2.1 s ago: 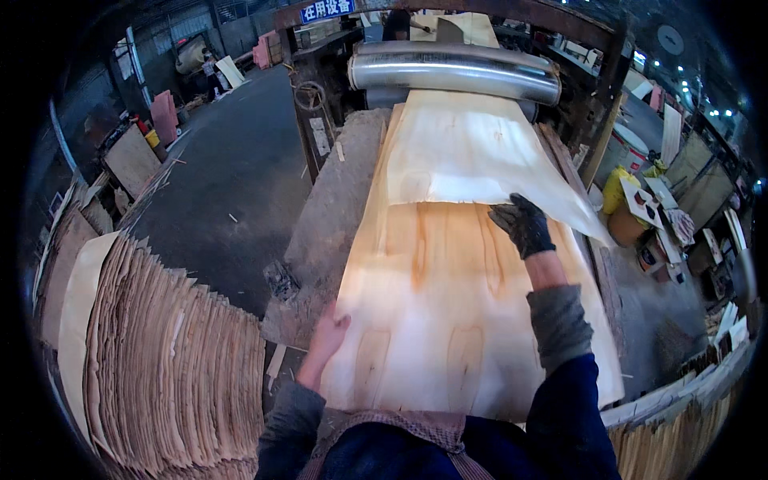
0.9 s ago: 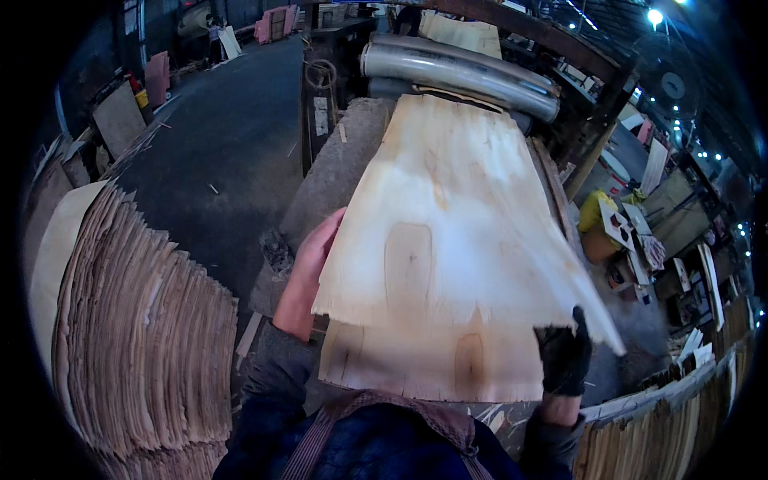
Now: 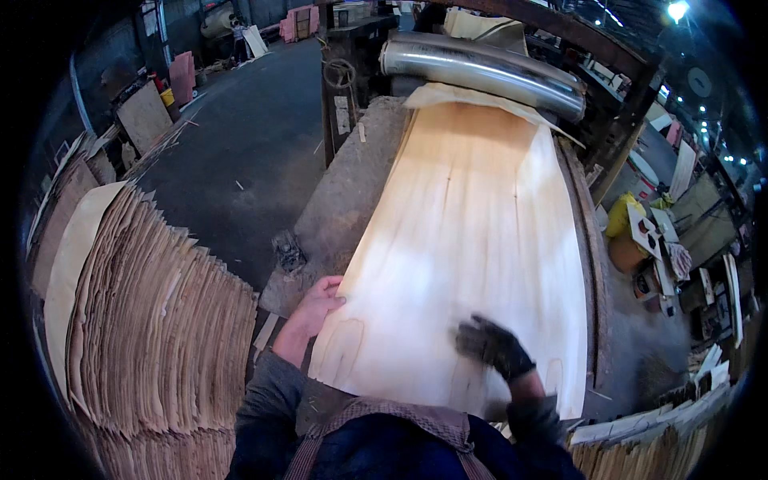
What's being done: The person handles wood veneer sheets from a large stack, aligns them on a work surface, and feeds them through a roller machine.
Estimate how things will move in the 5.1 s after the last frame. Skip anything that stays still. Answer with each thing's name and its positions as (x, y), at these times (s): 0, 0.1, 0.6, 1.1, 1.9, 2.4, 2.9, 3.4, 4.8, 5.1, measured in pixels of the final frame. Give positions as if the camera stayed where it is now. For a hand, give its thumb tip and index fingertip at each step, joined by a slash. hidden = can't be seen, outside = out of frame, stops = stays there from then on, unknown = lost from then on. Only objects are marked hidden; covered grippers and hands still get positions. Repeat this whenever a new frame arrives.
pale straight-grained veneer sheet: (462, 240) (461, 241) (436, 243) (490, 153) (474, 100) hidden hidden hidden hidden hidden
veneer sheet with zigzag grain: hidden hidden (426, 381) (426, 381) (465, 257) (482, 205) (493, 148) (483, 103) hidden hidden
veneer sheet with small holes: hidden hidden hidden hidden hidden (449, 366) (449, 366) (483, 255) (508, 133) (508, 133)
left hand: (345, 300)/(348, 280) (348, 294)/(354, 272) (343, 236)/(351, 221) (369, 315)/(356, 293) (365, 272)/(375, 247) (345, 275)/(345, 268) (375, 324)/(370, 304) (385, 319)/(386, 293) (371, 328)/(370, 298) (382, 317)/(389, 281)
right hand: (488, 322)/(473, 315) (489, 369)/(471, 363) (565, 358)/(547, 341) (523, 209)/(511, 204) (518, 415)/(497, 426) (538, 322)/(517, 327) (515, 216)/(503, 214) (482, 387)/(463, 385) (464, 345)/(451, 335) (484, 408)/(475, 408)

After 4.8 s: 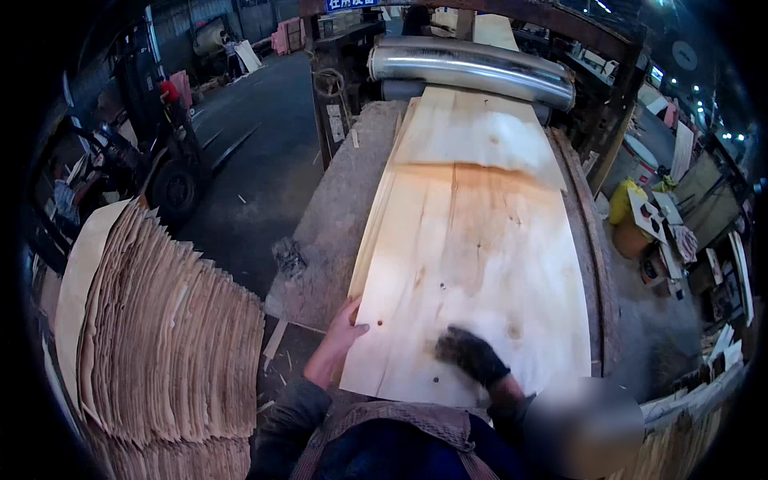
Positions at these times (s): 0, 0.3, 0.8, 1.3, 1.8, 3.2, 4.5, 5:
veneer sheet with small holes: (474, 270) (470, 256) (471, 219) (488, 167) (472, 113) hidden hidden hidden
veneer sheet with small holes: hidden hidden (446, 379) (446, 379) (468, 254) (473, 132) hidden hidden
veneer sheet with large knot and crack: hidden hidden hidden hidden hidden (450, 257) (467, 174) (462, 120)
veneer sheet with large knot and crack: hidden hidden hidden hidden hidden hidden (450, 313) (456, 251)
left hand: (368, 327)/(366, 299) (375, 314)/(380, 279) (347, 291)/(341, 275) (362, 331)/(349, 310) (368, 323)/(373, 292) (359, 326)/(353, 303) (361, 333)/(348, 313) (350, 318)/(351, 294)
right hand: (460, 339)/(448, 330) (486, 402)/(477, 402) (487, 355)/(483, 356) (487, 247)/(475, 243) (476, 389)/(460, 386) (459, 327)/(452, 317) (477, 266)/(469, 258) (456, 375)/(444, 375)

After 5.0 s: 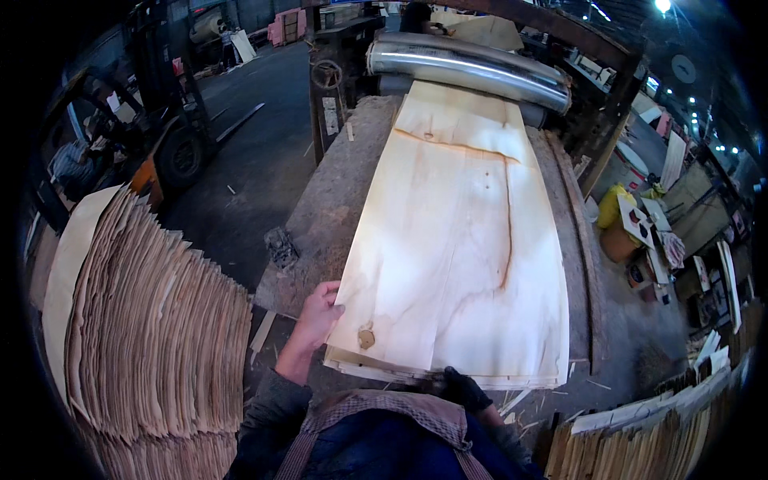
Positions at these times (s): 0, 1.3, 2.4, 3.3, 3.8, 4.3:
veneer sheet with large knot and crack: (450, 246) (457, 143) hidden hidden hidden hidden
veneer sheet with brown splits: hidden (456, 271) (473, 208) (468, 124) (468, 124) hidden
veneer sheet with brown splits: hidden hidden (424, 350) (456, 257) (459, 236) (459, 188)
left hand: (343, 310)/(344, 287) (354, 337)/(337, 313) (346, 315)/(336, 295) (352, 322)/(354, 295) (334, 303)/(333, 278) (354, 340)/(336, 314)
right hand: (447, 369)/(435, 370) (452, 303)/(442, 297) (452, 322)/(445, 318) (443, 372)/(432, 370) (468, 370)/(461, 370) (470, 267)/(464, 269)

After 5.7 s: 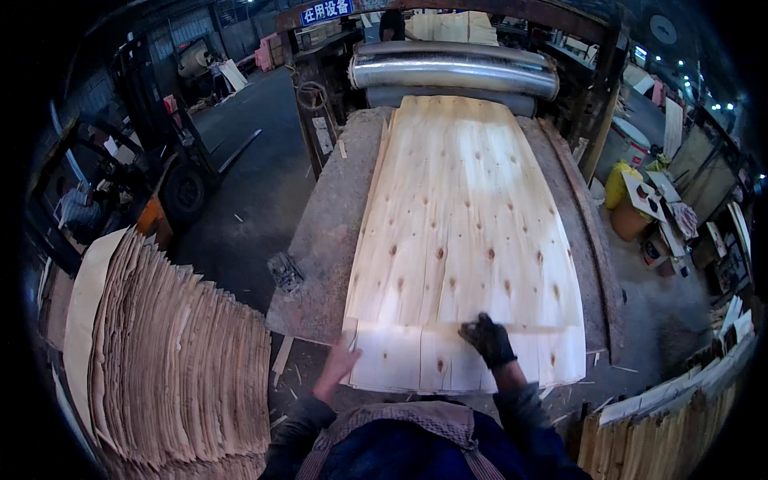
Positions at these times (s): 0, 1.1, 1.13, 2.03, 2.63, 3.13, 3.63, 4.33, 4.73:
knotty veneer sheet: (462, 216) (442, 113) (442, 113) hidden hidden hidden hidden hidden hidden
long wooden pole: (596, 222) (596, 222) (596, 222) (596, 222) (591, 215) (597, 217) (597, 195) (557, 104) (535, 69)
left hand: (357, 351)/(342, 327) (365, 350)/(353, 330) (368, 351)/(356, 332) (359, 347)/(355, 324) (373, 332)/(361, 316) (553, 288)/(547, 279) (612, 316)/(612, 296) (446, 262)/(429, 248) (436, 284)/(422, 269)
right hand: (483, 316)/(477, 319) (469, 393)/(459, 391) (470, 394)/(459, 392) (479, 400)/(474, 393) (599, 336)/(615, 325) (590, 330)/(596, 320) (589, 414)/(593, 395) (582, 225)/(582, 217) (560, 160)/(565, 149)

